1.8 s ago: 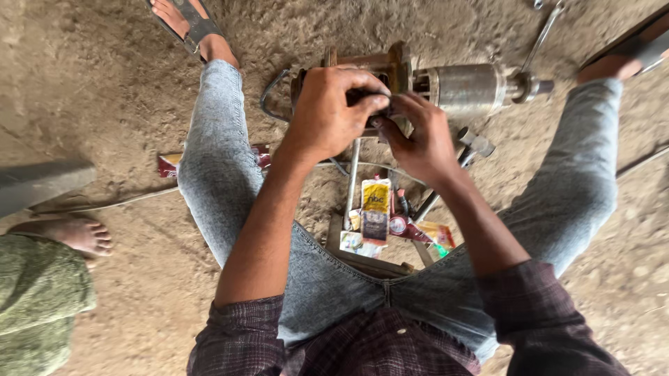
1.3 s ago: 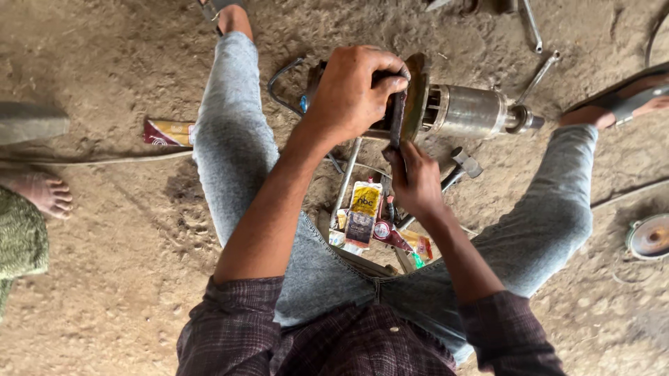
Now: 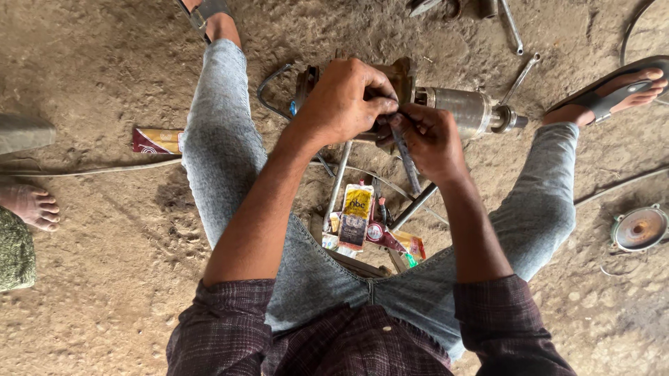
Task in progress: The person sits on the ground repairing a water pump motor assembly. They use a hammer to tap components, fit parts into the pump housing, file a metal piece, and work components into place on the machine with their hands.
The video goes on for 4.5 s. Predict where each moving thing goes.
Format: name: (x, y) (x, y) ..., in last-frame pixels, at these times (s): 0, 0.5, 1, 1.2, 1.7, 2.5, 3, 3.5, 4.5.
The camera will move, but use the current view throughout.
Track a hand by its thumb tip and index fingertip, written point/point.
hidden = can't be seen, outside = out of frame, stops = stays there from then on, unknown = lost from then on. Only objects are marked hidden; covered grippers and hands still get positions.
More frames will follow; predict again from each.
dark packing rope strip: (402, 146) (372, 128) (380, 103) (383, 93) (389, 130) (388, 129) (382, 127) (386, 111) (384, 117)
left hand: (395, 106)/(395, 99) (361, 66)/(360, 68) (385, 84)/(374, 84) (388, 82)/(385, 73) (390, 93)/(387, 75) (381, 70)/(381, 60) (398, 119)/(391, 113) (401, 98)/(396, 95) (374, 51)/(378, 40)
right hand: (392, 122)/(383, 119) (388, 185)/(379, 185) (385, 118)/(394, 93) (388, 101)/(381, 94) (392, 114)/(386, 98) (405, 96)/(401, 84) (433, 76)/(433, 70) (441, 77)/(434, 81) (394, 172)/(378, 182)

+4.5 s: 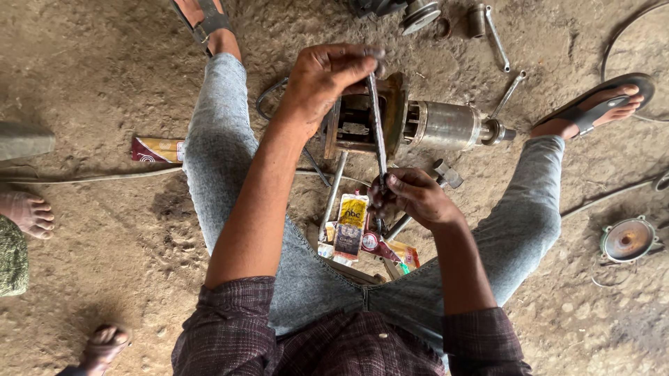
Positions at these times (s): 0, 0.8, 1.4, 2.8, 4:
dark packing rope strip: (378, 127) (387, 149) (385, 153) (344, 140) (360, 124)
left hand: (369, 65)/(373, 56) (387, 103)/(388, 96) (379, 108)/(377, 103) (322, 95)/(318, 80) (363, 92)/(346, 87)
right hand: (388, 180)/(373, 190) (384, 128)/(379, 122) (387, 143)/(378, 137) (367, 159)/(363, 150) (375, 179)/(379, 154)

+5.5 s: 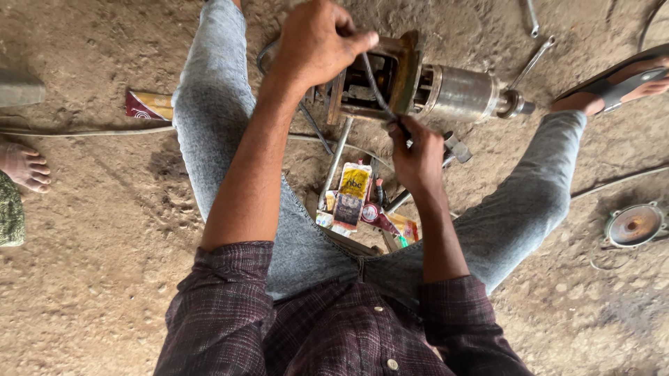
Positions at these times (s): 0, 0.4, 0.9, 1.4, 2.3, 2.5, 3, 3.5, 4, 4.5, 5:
dark packing rope strip: (375, 92) (385, 126) (418, 115) (408, 116) (400, 122) (397, 128) (398, 121) (409, 63) (401, 51) (383, 91) (418, 119)
left hand: (371, 40)/(352, 43) (414, 105)/(397, 94) (416, 126)/(412, 103) (403, 122)/(406, 112) (393, 129)/(397, 122) (390, 135)/(395, 125) (388, 131)/(394, 120) (401, 83)/(400, 76) (400, 58)/(398, 29) (384, 60)/(389, 42) (414, 100)/(418, 78)
right hand: (396, 125)/(394, 116) (396, 122)/(398, 111) (444, 90)/(455, 70) (441, 103)/(468, 93) (452, 96)/(450, 92) (468, 95)/(460, 101) (461, 100)/(459, 99) (410, 116)/(404, 107) (388, 121)/(382, 121) (413, 115)/(402, 119) (440, 104)/(462, 82)

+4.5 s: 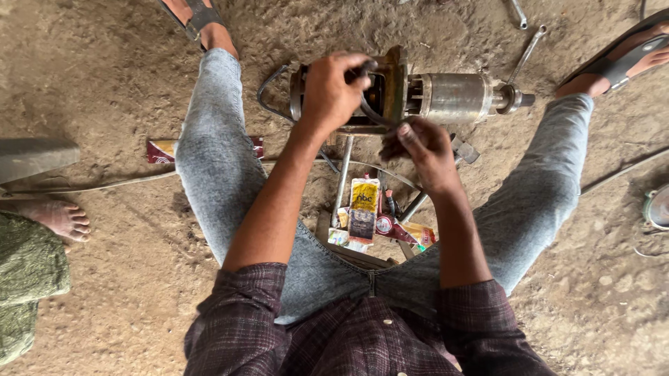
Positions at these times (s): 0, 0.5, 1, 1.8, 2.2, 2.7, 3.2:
dark packing rope strip: (370, 110) (408, 131) (401, 127) (372, 119) (361, 117) hidden hidden
left hand: (368, 81)/(369, 63) (402, 113)/(403, 92) (383, 113)/(384, 108) unknown
right hand: (400, 129)/(392, 134) (428, 114)/(445, 90) (418, 121)/(410, 103) (385, 132)/(387, 126) (368, 139)/(370, 131) (369, 108)/(370, 106) (360, 121)/(358, 116)

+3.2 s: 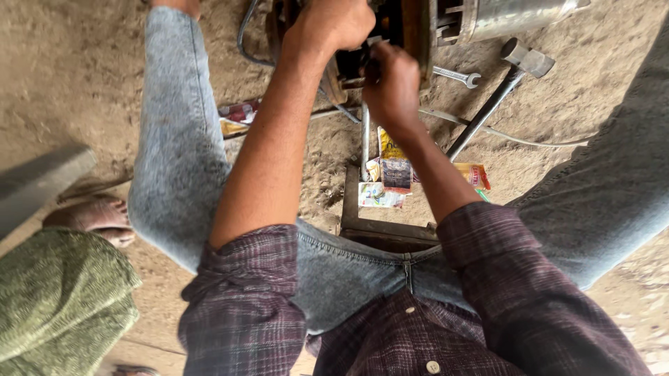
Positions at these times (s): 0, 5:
left hand: (372, 11)/(370, 15) (347, 34)/(349, 34)
right hand: (370, 60)/(366, 54) (351, 43)/(350, 14)

